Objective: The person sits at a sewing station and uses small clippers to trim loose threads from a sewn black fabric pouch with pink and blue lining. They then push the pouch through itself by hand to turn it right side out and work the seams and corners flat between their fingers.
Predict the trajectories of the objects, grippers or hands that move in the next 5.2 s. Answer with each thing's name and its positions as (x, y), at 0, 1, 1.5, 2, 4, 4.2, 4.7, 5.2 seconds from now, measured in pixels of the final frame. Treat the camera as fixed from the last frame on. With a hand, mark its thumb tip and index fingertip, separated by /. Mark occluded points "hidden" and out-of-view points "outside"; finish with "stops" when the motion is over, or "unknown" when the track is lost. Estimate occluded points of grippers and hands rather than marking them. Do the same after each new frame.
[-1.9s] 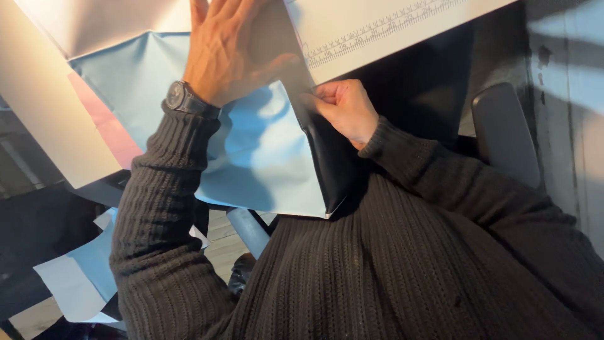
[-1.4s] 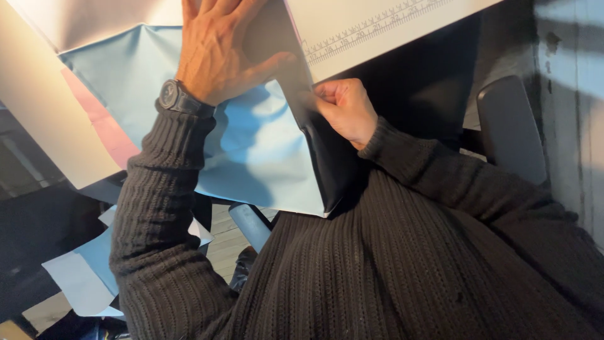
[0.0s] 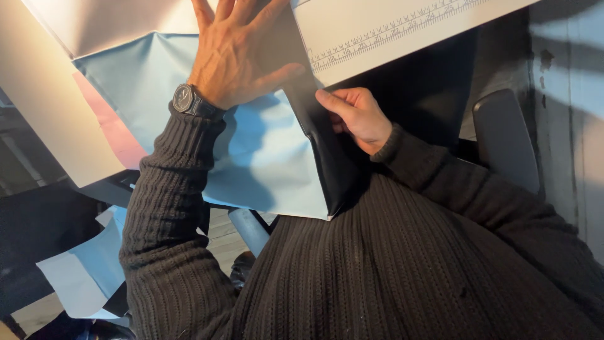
black, blue and pink fabric pouch: (253, 113) (251, 115) (249, 120) (249, 127) (251, 119) (250, 130) (237, 143) (268, 160)
left hand: (295, 69)/outside (296, 81)/outside (301, 87)/outside (303, 90)/outside (281, 71)/(285, 45) (283, 83)/(289, 60) (233, 96)/(218, 72) unknown
right hand: (320, 100)/(312, 113) (332, 26)/(345, 14) outside (286, 0)/outside outside (311, 12)/(319, 5) (289, 59)/(315, 78) (312, 132)/(303, 141)

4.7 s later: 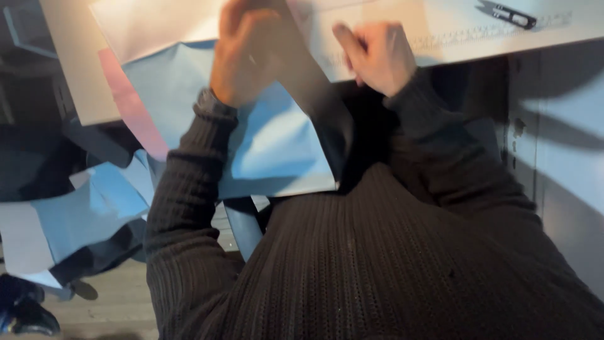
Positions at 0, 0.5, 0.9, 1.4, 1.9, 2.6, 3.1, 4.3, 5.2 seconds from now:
black, blue and pink fabric pouch: (269, 99) (289, 127) (266, 187) (254, 142) (254, 150) (282, 151) (279, 147) (278, 149) (290, 146)
right hand: (337, 32)/(352, 59) (337, 109)/(326, 118) (308, 144)/(287, 144) (311, 123)/(312, 120) (297, 124)/(288, 125) (301, 117)/(297, 116) (302, 115)/(296, 118) (300, 137)/(286, 132) (331, 123)/(322, 121)

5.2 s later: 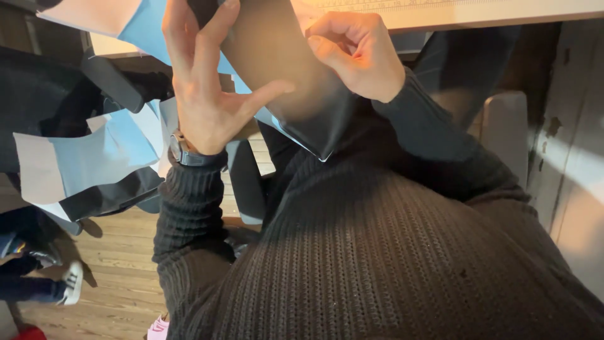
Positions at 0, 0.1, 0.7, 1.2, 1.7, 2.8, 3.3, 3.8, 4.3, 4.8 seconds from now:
black, blue and pink fabric pouch: (264, 61) (266, 62) (280, 49) (452, 171) (454, 180) (360, 178) (307, 156) (247, 171) (212, 185) (175, 195)
left hand: (284, 86)/(228, 11) (291, 87)/(234, 12) (305, 80)/outside (372, 160)/(393, 107) (362, 170)/(366, 146) (251, 224)/(243, 200) (218, 227)/(219, 216) (177, 236)/(176, 207) (140, 265)/(141, 245) (112, 284)/(117, 265)
right hand: (315, 44)/(306, 44) (317, 48)/(304, 41) (329, 25)/(331, 12) (471, 140)/(459, 121) (515, 170)/(504, 147) (395, 117)/(388, 110) (342, 76)/(331, 80) (259, 100)/(251, 105) (217, 118)/(215, 124) (181, 132)/(174, 139)

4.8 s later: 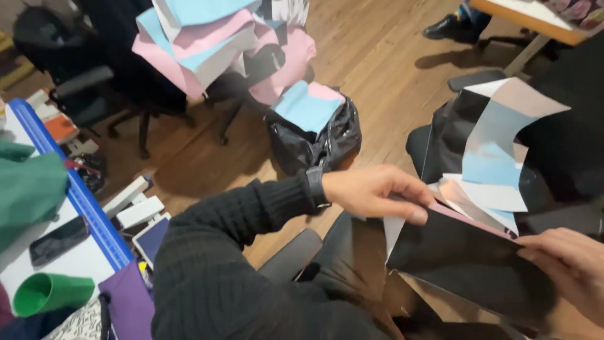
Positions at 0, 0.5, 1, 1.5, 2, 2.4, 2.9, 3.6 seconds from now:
black, blue and pink fabric pouch: (467, 260) (483, 243) (488, 254) (464, 265) (445, 302) outside outside outside
left hand: (415, 220)/(425, 211) (422, 191)/(453, 162) (441, 208)/(435, 192) (427, 210)/(449, 197) (423, 241)/(420, 228) (425, 293)/(427, 280) (421, 326)/(442, 316) (418, 334)/outside
right hand: (527, 259)/(520, 245) (534, 249)/(529, 240) (539, 272)/(535, 256) (513, 275)/(514, 259) (496, 327)/(501, 320) outside outside outside

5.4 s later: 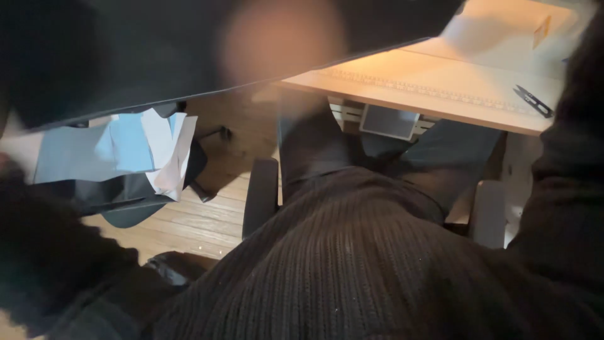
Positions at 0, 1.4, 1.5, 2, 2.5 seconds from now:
black, blue and pink fabric pouch: (217, 47) outside outside outside (348, 11)
left hand: (88, 69)/(83, 61) (248, 25)/outside (277, 30)/outside (266, 8)/outside (277, 4)/outside
right hand: (388, 72)/(392, 55) (315, 0)/outside (314, 4)/outside outside (419, 29)/(416, 2)

